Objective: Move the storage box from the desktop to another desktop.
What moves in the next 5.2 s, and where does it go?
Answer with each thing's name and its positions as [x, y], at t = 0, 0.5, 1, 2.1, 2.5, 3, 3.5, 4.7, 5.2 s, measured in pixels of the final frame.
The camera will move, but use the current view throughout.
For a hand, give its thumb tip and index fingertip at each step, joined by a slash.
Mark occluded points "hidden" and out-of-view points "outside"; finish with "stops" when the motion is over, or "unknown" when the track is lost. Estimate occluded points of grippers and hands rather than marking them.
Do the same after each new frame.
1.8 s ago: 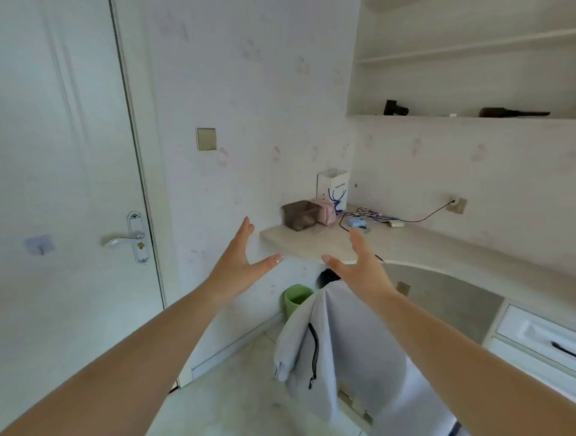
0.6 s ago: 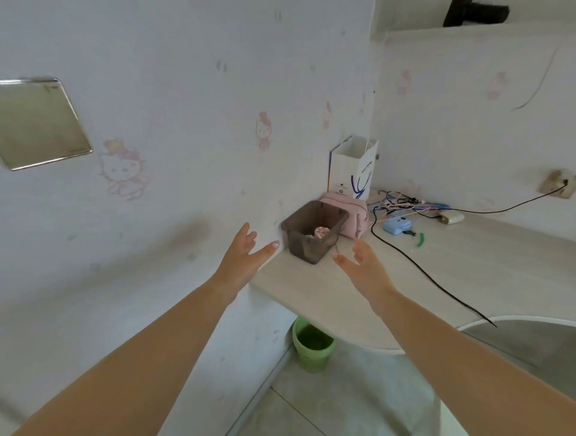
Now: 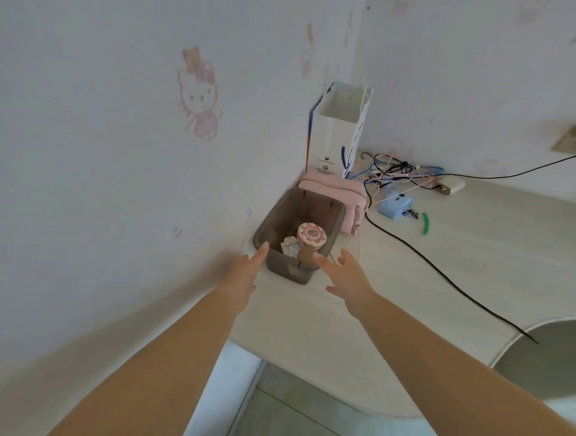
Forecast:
translucent brown storage box: [300, 234] [301, 233] [331, 253] hidden hidden hidden hidden outside outside
left hand: [270, 241]/[254, 252] [271, 239]/[268, 241] [299, 262]/[304, 252] unknown
right hand: [314, 251]/[341, 246] [311, 263]/[320, 250] [349, 298]/[352, 278] unknown

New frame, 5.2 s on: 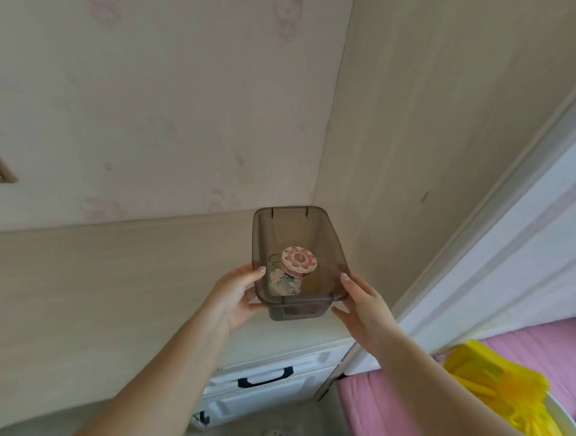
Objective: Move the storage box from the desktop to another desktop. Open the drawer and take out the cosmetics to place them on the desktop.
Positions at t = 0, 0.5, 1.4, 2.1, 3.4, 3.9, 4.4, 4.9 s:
translucent brown storage box: [299, 261] [308, 227] [303, 211] stops
white drawer with black handle: [267, 373] [267, 373] [267, 373] [267, 373] [267, 373] [258, 379] [238, 425] outside
left hand: [267, 271]/[272, 264] [287, 230]/[290, 225] [286, 215]/[285, 211] [273, 231]/[269, 229] [202, 398]/[208, 391] [158, 407]/[156, 400] outside outside
right hand: [339, 277]/[331, 269] [322, 237]/[322, 236] [318, 223]/[317, 230] [318, 239]/[323, 244] [245, 389]/[254, 373] [246, 389]/[254, 377] outside/[258, 430] outside

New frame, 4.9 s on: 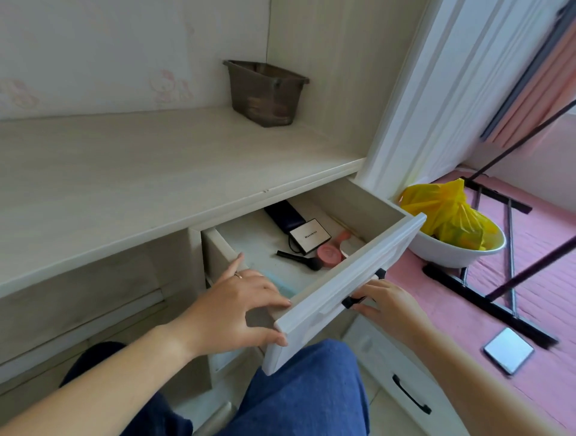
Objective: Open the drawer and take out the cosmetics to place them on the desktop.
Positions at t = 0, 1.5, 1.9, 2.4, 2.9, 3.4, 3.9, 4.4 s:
white drawer with black handle: [320, 265] [323, 278] stops
light blue cosmetic bottle: [277, 284] [277, 284] [312, 313] [314, 294] [325, 188] [270, 105] [256, 114] [256, 114]
square cream and black compact: [310, 236] [310, 236] [332, 242] [332, 248] [345, 214] [299, 135] [281, 146] [283, 150]
left hand: [290, 341]/[296, 301] [310, 300]/[324, 278] [293, 314]/[302, 301] [295, 302]/[304, 289] [325, 212]/[323, 196] [278, 121]/[268, 111] [265, 128]/[252, 120] [266, 128]/[239, 104]
right hand: [352, 305]/[348, 294] [395, 233]/[388, 225] [338, 253]/[325, 229] [338, 260]/[325, 233] [351, 228]/[347, 223] [304, 142]/[303, 149] [284, 147]/[294, 158] [297, 135]/[302, 135]

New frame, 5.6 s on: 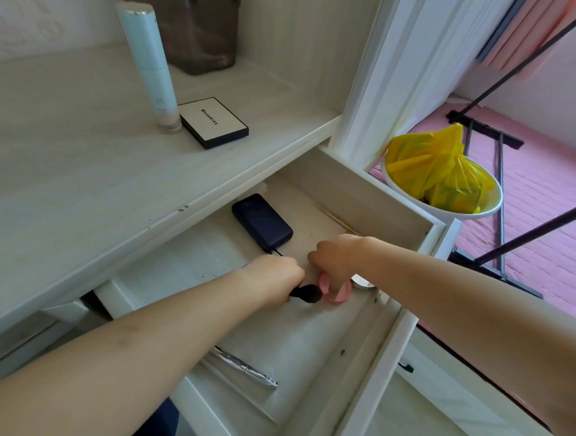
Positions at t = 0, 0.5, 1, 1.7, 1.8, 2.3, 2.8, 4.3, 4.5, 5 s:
black makeup brush: [299, 292] [290, 262] [269, 224] [106, 107] [108, 109] [121, 134] [119, 144] stops
round pink blush compact: [335, 288] [347, 298] [308, 257] [171, 147] stops
coral lip gloss tube: [340, 244] [340, 244] [340, 244] [340, 244] [340, 244] [340, 244] [340, 244] [304, 187] [262, 164] outside
round white powder compact: [364, 280] [364, 280] [364, 280] [364, 280] [364, 280] [364, 280] [364, 280] [343, 218] [298, 194] [114, 176]
left hand: [287, 288]/[290, 282] [289, 270]/[283, 263] [276, 229]/[266, 218] [121, 114]/[106, 110] [120, 116]/[109, 106] [125, 143]/[129, 135] [292, 190]/[291, 172] [322, 180]/[310, 183] [273, 164]/[265, 155] [18, 121]/[23, 141]
right hand: [328, 294]/[320, 264] [327, 301]/[337, 279] [311, 269]/[310, 253] [160, 164]/[179, 134] [161, 164]/[180, 137] [164, 165]/[178, 137] [327, 184]/[327, 182] [338, 216]/[348, 203] [294, 182]/[303, 177] [129, 161]/[133, 159]

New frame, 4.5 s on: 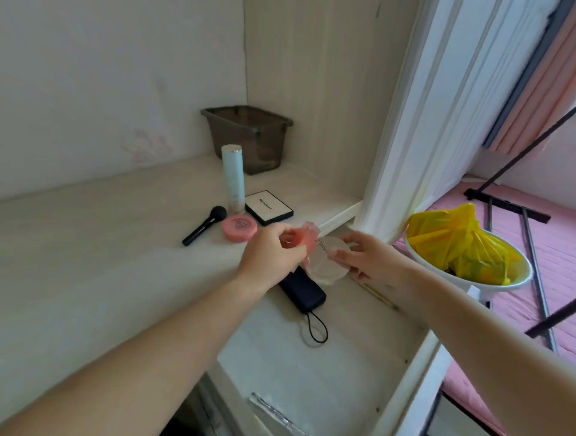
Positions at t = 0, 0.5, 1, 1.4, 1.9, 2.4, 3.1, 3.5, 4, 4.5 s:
coral lip gloss tube: [301, 238] [133, 219] [149, 225] [148, 228] stops
round white powder compact: [328, 260] [201, 246] [195, 254] stops
silver cosmetic pen: [277, 414] [277, 414] [277, 414] [277, 414] [277, 414] [279, 422] [322, 361] [297, 283] [104, 214] [112, 228]
thin gold eyebrow pencil: [378, 296] [378, 296] [378, 296] [378, 296] [378, 296] [362, 287] [364, 299] [329, 269] [164, 246] [151, 250]
left hand: [310, 238]/[304, 232] [154, 212]/[149, 223] [164, 219]/[155, 238] [174, 211]/[172, 192] [323, 345]/[333, 338] [281, 422]/[295, 403] [312, 364]/[318, 360] [303, 283]/[303, 276] [118, 211]/[116, 208] [127, 223]/[121, 217]
right hand: [324, 251]/[331, 248] [214, 236]/[214, 234] [206, 246]/[214, 255] [229, 226]/[234, 230] [350, 256]/[351, 262] [354, 292]/[364, 287] [359, 295]/[363, 297] [319, 253]/[318, 263] [163, 224]/[169, 218] [163, 228]/[167, 239]

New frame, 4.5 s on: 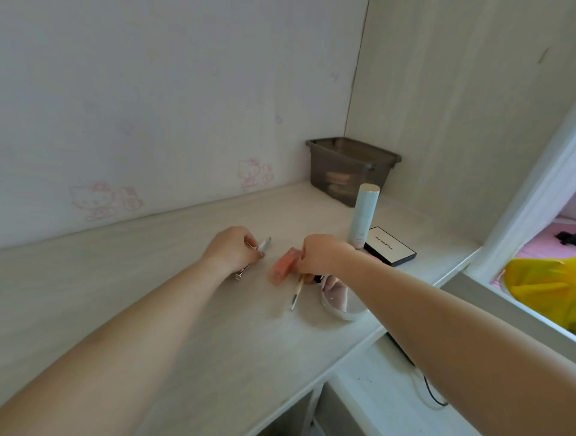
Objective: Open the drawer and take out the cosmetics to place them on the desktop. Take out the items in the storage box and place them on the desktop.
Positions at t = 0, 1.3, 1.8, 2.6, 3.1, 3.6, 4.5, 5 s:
white drawer with black handle: [450, 378] outside outside [443, 385] [426, 365] [409, 352] [430, 356] hidden
thin gold eyebrow pencil: [300, 287] [293, 275] stops
left hand: [263, 254]/[256, 247] outside outside outside/[467, 401] [376, 396]/[370, 324] [345, 365]/[368, 318] [388, 250]/[392, 239] [332, 143]/[328, 141]
right hand: [302, 264]/[307, 276] outside outside [487, 380]/[469, 361] [425, 334]/[408, 282] [408, 327]/[405, 285] [425, 253]/[426, 246] [376, 155]/[375, 166]

